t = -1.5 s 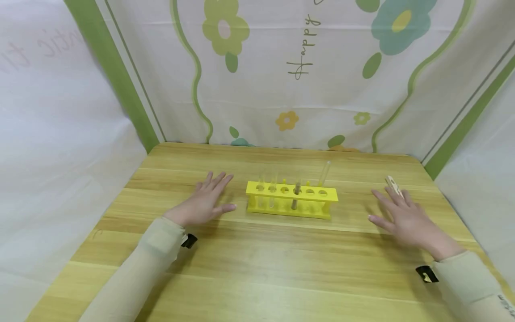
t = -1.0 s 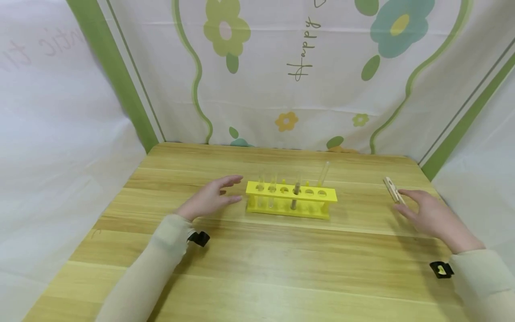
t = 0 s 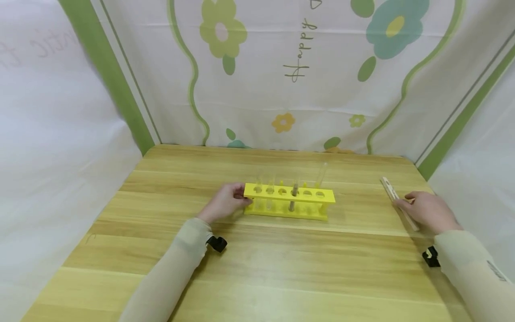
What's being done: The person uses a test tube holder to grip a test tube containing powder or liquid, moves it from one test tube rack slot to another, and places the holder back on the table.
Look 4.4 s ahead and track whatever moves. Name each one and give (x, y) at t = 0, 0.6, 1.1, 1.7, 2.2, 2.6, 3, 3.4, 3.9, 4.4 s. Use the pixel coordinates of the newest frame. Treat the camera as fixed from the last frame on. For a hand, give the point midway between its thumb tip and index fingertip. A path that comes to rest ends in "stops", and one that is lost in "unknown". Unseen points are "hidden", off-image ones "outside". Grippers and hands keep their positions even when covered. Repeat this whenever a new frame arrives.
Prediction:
wooden test tube holder: (399, 202) (397, 195) (406, 171) (358, 173) (330, 177) (316, 177) (313, 177) (312, 180) (309, 189) (306, 194)
right hand: (404, 201) (405, 202) (414, 173) (369, 185) (348, 191) (336, 188) (332, 188) (329, 190) (326, 200) (323, 205)

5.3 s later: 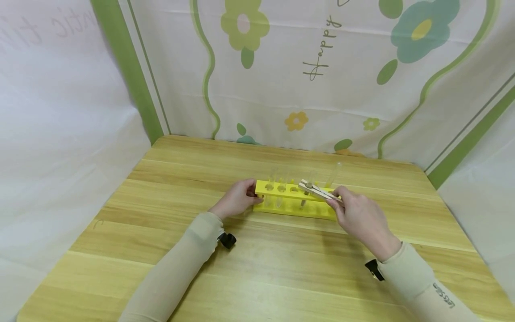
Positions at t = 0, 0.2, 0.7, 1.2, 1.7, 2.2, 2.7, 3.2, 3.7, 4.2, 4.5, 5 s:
wooden test tube holder: (330, 197) (331, 197) (331, 188) (338, 174) (336, 170) (329, 172) (323, 174) (318, 179) (314, 185) (312, 188) stops
test tube with brown powder: (309, 187) (309, 187) (309, 183) (312, 171) (310, 167) (303, 170) (299, 172) (296, 174) (292, 183) (289, 187) stops
right hand: (333, 202) (334, 202) (337, 192) (343, 177) (342, 172) (334, 176) (328, 177) (323, 183) (318, 189) (315, 192) stops

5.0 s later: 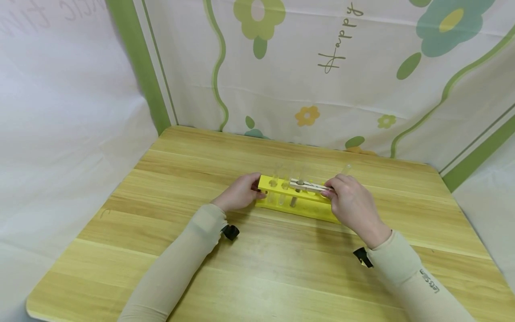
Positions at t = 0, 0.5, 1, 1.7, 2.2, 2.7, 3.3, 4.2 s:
wooden test tube holder: (323, 189) (323, 189) (323, 190) (323, 191) (323, 191) (328, 184) (332, 177) (366, 161)
right hand: (326, 191) (326, 191) (326, 193) (326, 194) (328, 194) (332, 189) (337, 180) (372, 163)

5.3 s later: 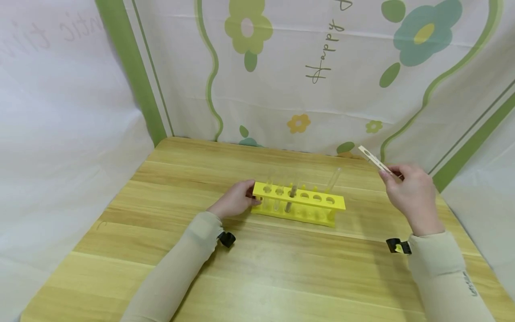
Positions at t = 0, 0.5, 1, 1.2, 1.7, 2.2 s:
wooden test tube holder: (385, 168) (381, 180) (373, 190) (369, 192) (364, 199) (363, 197)
right hand: (387, 173) (382, 185) (375, 193) (372, 195) (365, 202) (361, 200)

